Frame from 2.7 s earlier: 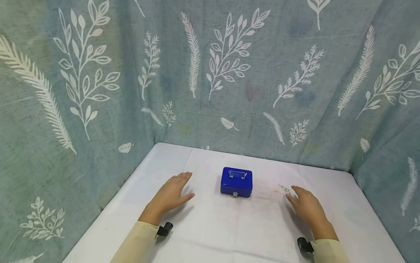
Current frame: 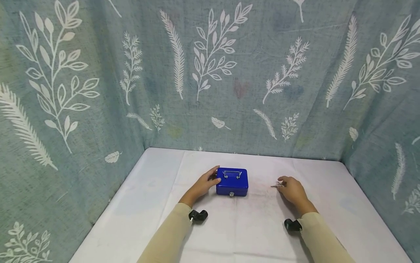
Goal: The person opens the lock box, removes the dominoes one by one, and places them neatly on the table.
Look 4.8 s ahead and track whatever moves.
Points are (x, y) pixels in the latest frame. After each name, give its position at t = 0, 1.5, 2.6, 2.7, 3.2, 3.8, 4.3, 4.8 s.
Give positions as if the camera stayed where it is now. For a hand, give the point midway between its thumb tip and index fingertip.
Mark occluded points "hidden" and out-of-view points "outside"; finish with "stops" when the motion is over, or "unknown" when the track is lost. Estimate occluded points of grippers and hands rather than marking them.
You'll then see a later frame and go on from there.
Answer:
small silver keys on a ring: (278, 185) (260, 193) (239, 201) (238, 202) (237, 202) stops
right hand: (271, 185) (252, 195) (232, 202) (232, 203) (230, 203) (229, 203) stops

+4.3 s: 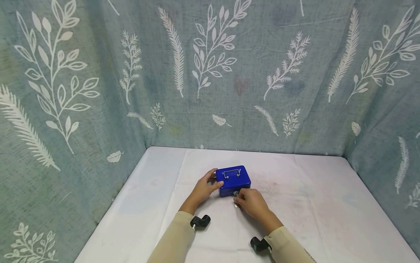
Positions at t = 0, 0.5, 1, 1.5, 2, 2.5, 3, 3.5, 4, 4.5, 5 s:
left hand: (212, 174) (213, 174) (213, 174) (213, 175) (213, 175) (212, 174) (210, 177) (211, 183) (212, 183) (214, 182) (216, 182)
right hand: (229, 200) (228, 199) (229, 198) (232, 197) (232, 197) (233, 195) (242, 180) (241, 171) (237, 176) (241, 178) (242, 181)

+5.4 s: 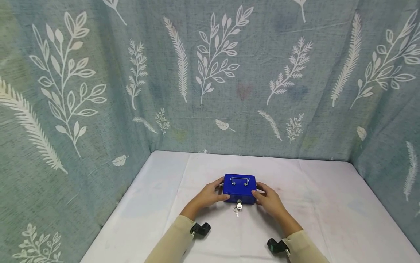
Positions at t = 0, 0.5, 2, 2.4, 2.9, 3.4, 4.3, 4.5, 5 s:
left hand: (220, 186) (218, 186) (219, 182) (219, 178) (218, 173) stops
right hand: (245, 186) (245, 186) (245, 184) (245, 182) (245, 181) (245, 175) stops

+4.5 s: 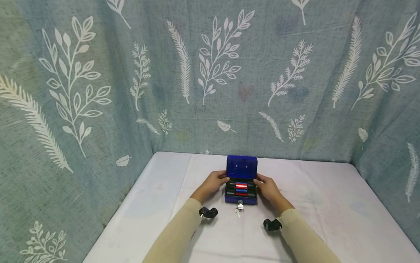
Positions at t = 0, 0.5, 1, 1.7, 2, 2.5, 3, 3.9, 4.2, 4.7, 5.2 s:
right hand: (247, 176) (246, 176) (249, 176) (243, 176) (236, 178) (231, 182) stops

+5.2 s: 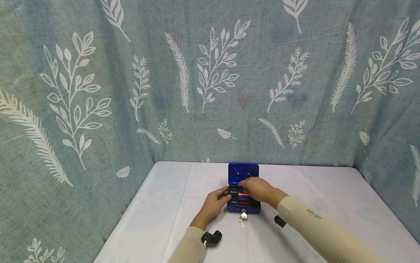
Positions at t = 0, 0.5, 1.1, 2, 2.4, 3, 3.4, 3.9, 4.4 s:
blue domino: (241, 189) (244, 186) (247, 186) (256, 187) (264, 189) (270, 193) (271, 194) (273, 197) (274, 197)
right hand: (233, 189) (234, 185) (238, 182) (248, 183) (256, 185) (263, 189) (264, 190) (266, 192) (267, 193)

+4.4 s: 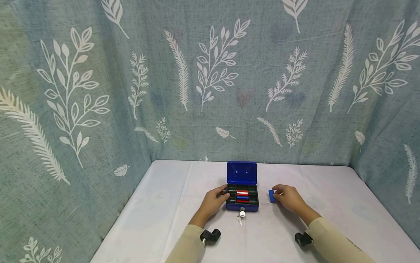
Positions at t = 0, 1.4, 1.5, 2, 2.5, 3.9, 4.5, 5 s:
right hand: (265, 192) (266, 193) (266, 192) (260, 186) (252, 183) (236, 185) (233, 188) (232, 190)

